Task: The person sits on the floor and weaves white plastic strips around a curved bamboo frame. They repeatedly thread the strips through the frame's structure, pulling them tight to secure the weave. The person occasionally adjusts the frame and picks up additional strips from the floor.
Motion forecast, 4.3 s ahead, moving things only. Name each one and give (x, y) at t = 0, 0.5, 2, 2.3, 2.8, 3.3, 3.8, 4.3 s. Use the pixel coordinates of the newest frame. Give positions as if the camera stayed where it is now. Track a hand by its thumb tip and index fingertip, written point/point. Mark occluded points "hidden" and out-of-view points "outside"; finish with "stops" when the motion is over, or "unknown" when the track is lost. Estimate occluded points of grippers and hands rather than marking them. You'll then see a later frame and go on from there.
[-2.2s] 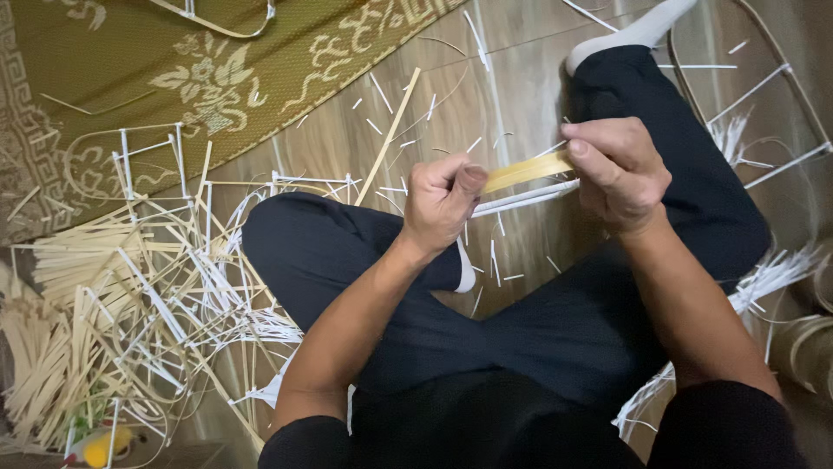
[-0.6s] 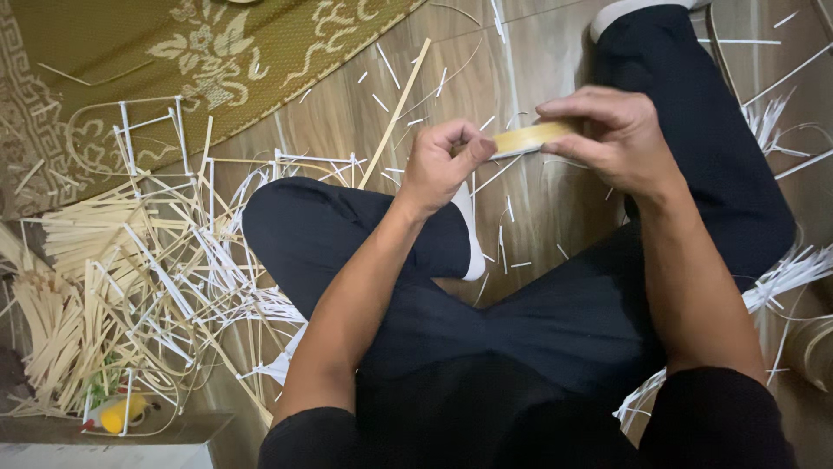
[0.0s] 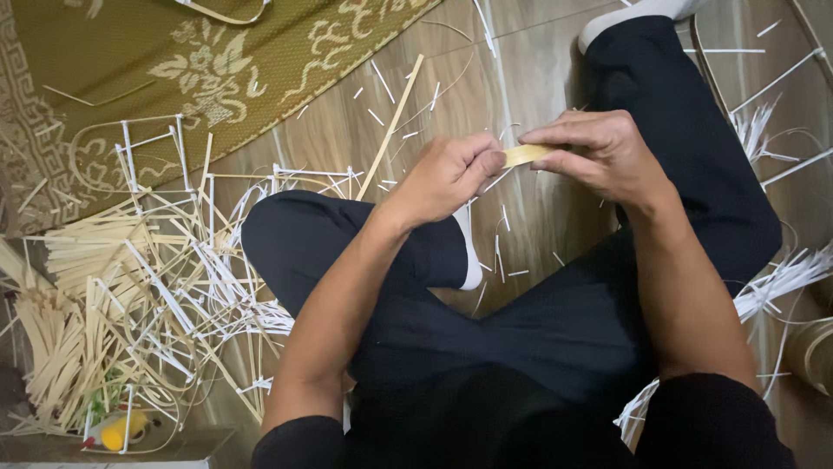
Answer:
U-shaped bamboo frames with white crossbars: (523, 156) (527, 159) (527, 157) (524, 163) (482, 116) (511, 110) (516, 116) (519, 125)
left hand: (502, 156)/(494, 170) (507, 157)/(496, 175) (506, 154)/(506, 172) (486, 159)/(484, 174) (383, 121)/(390, 154) (405, 118)/(403, 163) (417, 114)/(413, 157) (424, 122)/(426, 166)
right hand: (537, 164)/(526, 138) (540, 168)/(528, 140) (535, 169)/(523, 141) (584, 164)/(585, 118) (829, 329)/(821, 320) (683, 375)/(687, 375) (652, 342)/(652, 340) (647, 335)/(662, 340)

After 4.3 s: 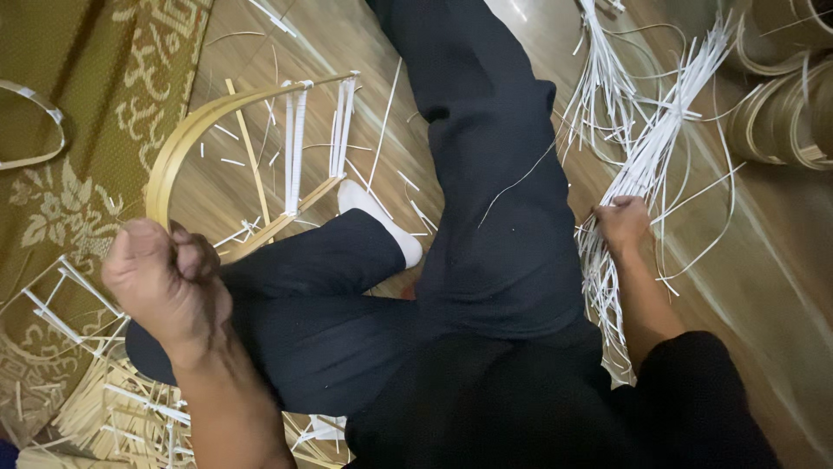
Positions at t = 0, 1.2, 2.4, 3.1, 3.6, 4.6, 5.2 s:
U-shaped bamboo frames with white crossbars: (250, 150) (270, 163) (279, 160) (285, 162) (288, 166) (278, 189) (232, 257)
white plastic strip: hidden hidden hidden hidden hidden (724, 62) (283, 74)
left hand: (132, 222)/(179, 249) (163, 214)/(193, 243) (179, 212)/(212, 235) (190, 211)/(226, 236) (191, 216)/(226, 237) (251, 239)/(261, 232) (248, 264)/(278, 256)
right hand: (597, 207)/(615, 202) (792, 181)/(802, 163) (719, 285)/(738, 265) (569, 192)/(585, 186) (577, 191)/(604, 178) (695, 147)/(691, 136) (405, 124)/(417, 124)

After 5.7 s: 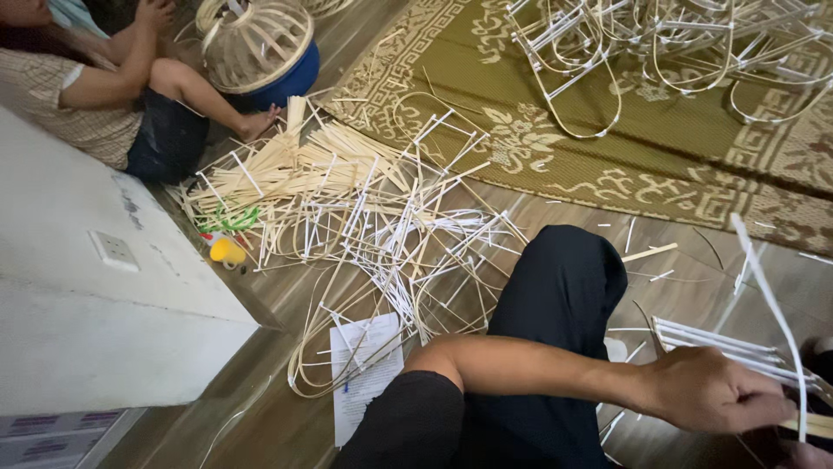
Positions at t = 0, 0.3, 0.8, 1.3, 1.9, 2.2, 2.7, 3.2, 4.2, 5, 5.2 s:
U-shaped bamboo frames with white crossbars: (748, 371) (763, 378) (783, 376) (820, 337) outside outside outside (800, 399) (741, 363) (783, 376) (780, 365)
white plastic strip: (785, 326) (780, 349) (790, 339) (790, 393) outside outside outside outside outside outside outside
left hand: (782, 417)/(761, 425) (795, 434)/(759, 434) (809, 417)/(763, 420) (794, 344)/(776, 356) (813, 352)/(774, 369) (822, 400)/(788, 402) outside/(799, 432) (781, 377)/(747, 375) (784, 320)/(771, 325) (771, 364)/(746, 374) (777, 356)/(751, 364)
right hand: (781, 410)/(766, 420) (789, 415)/(777, 425) (805, 448)/(795, 460) outside outside outside/(800, 458) outside/(743, 435) (820, 436)/outside (766, 398)/(803, 357) (780, 389)/(812, 352) (787, 379)/(810, 343)

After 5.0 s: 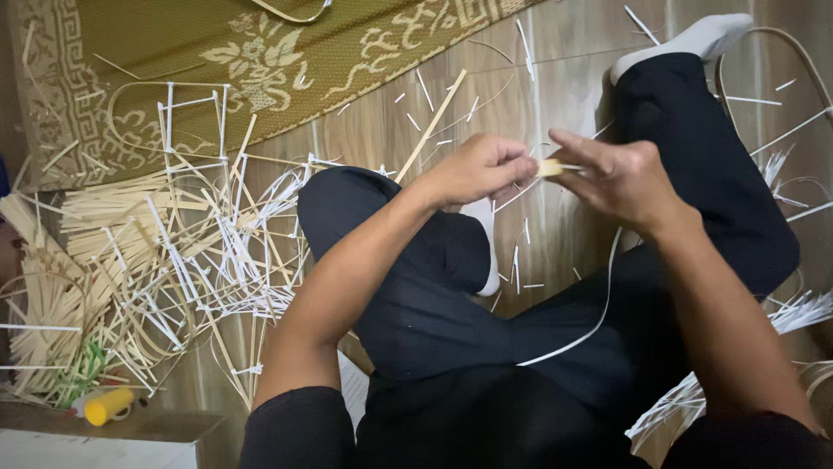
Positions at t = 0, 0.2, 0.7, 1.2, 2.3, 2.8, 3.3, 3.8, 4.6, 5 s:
U-shaped bamboo frames with white crossbars: (549, 167) (544, 158) (553, 155) (554, 157) (549, 154) (551, 158) (551, 155) (538, 147) (441, 95) (441, 91)
white plastic strip: (608, 297) (603, 290) (610, 286) (615, 285) (604, 278) (613, 277) (611, 279) (608, 276) (608, 298) (617, 296)
left hand: (534, 166)/(528, 183) (535, 154)/(527, 172) (538, 157)/(532, 171) (541, 152)/(532, 173) (534, 149)/(525, 167) (540, 151)/(530, 171) (540, 148)/(527, 167) (530, 128)/(528, 145) (233, 164)/(249, 185) (226, 177)/(243, 196)
right hand: (556, 176)/(555, 131) (556, 163)/(552, 122) (560, 170)/(553, 120) (568, 169)/(556, 126) (563, 162)/(553, 121) (567, 166)/(555, 119) (565, 163)/(550, 114) (565, 154)/(558, 96) (645, 140)/(640, 118) (656, 140)/(642, 125)

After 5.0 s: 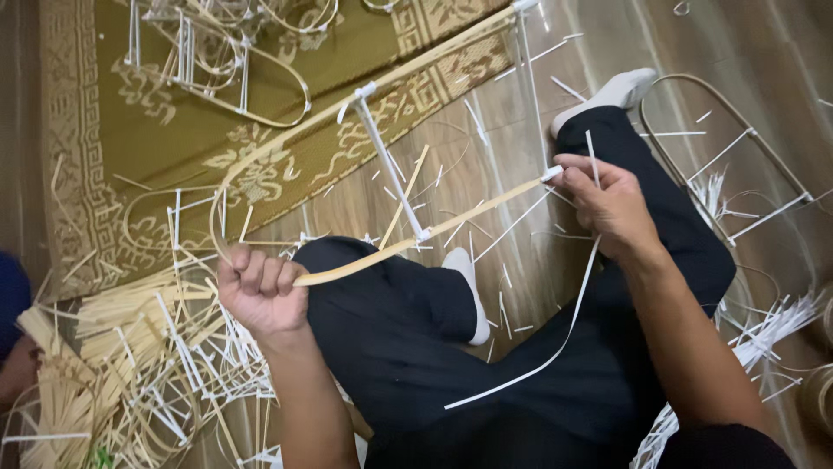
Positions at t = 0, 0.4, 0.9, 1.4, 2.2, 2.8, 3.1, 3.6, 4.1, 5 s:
U-shaped bamboo frames with white crossbars: (388, 163) (389, 155) (397, 140) (409, 167) (409, 152) (489, 212) (482, 214) (482, 212) (481, 203) (477, 203)
white plastic strip: (577, 310) (554, 297) (540, 282) (554, 315) (569, 314) (504, 301) (502, 257) (508, 213) (500, 196) (495, 169)
left hand: (223, 256)/(237, 269) (217, 252)/(232, 263) (240, 224)/(253, 235) (238, 223)/(252, 230) (226, 221)/(249, 254) (462, 222)/(460, 239) (467, 222)/(463, 241) (468, 216)/(465, 229) (469, 203)/(469, 218) (463, 203)/(463, 219)
right hand: (570, 173)/(559, 164) (576, 172)/(590, 142) (571, 158)/(588, 131) (561, 233)/(565, 219) (612, 177)/(590, 180) (503, 224)/(509, 199) (487, 225)/(492, 189) (491, 217)/(489, 187) (487, 206)/(484, 179) (482, 205)/(476, 166)

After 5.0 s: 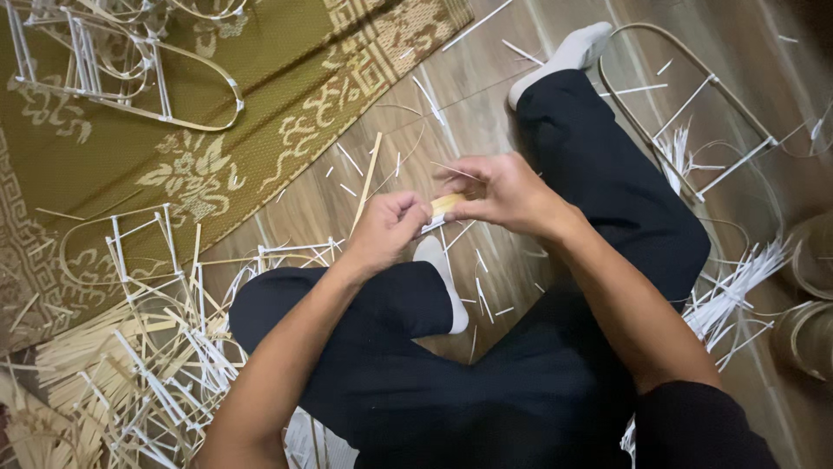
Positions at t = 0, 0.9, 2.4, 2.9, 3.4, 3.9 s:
U-shaped bamboo frames with white crossbars: (442, 208) (453, 213) (456, 200) (459, 206) stops
white plastic strip: (456, 172) (444, 225) (446, 207) (441, 215) (441, 221) (441, 222)
left hand: (427, 208)/(430, 223) (424, 205)/(425, 227) (413, 191)/(411, 210) (424, 202)/(423, 220) (424, 209)/(424, 228) (425, 211)/(425, 228)
right hand: (446, 214)/(435, 170) (461, 234)/(453, 257) (462, 221)/(451, 236) (458, 226)/(448, 245) stops

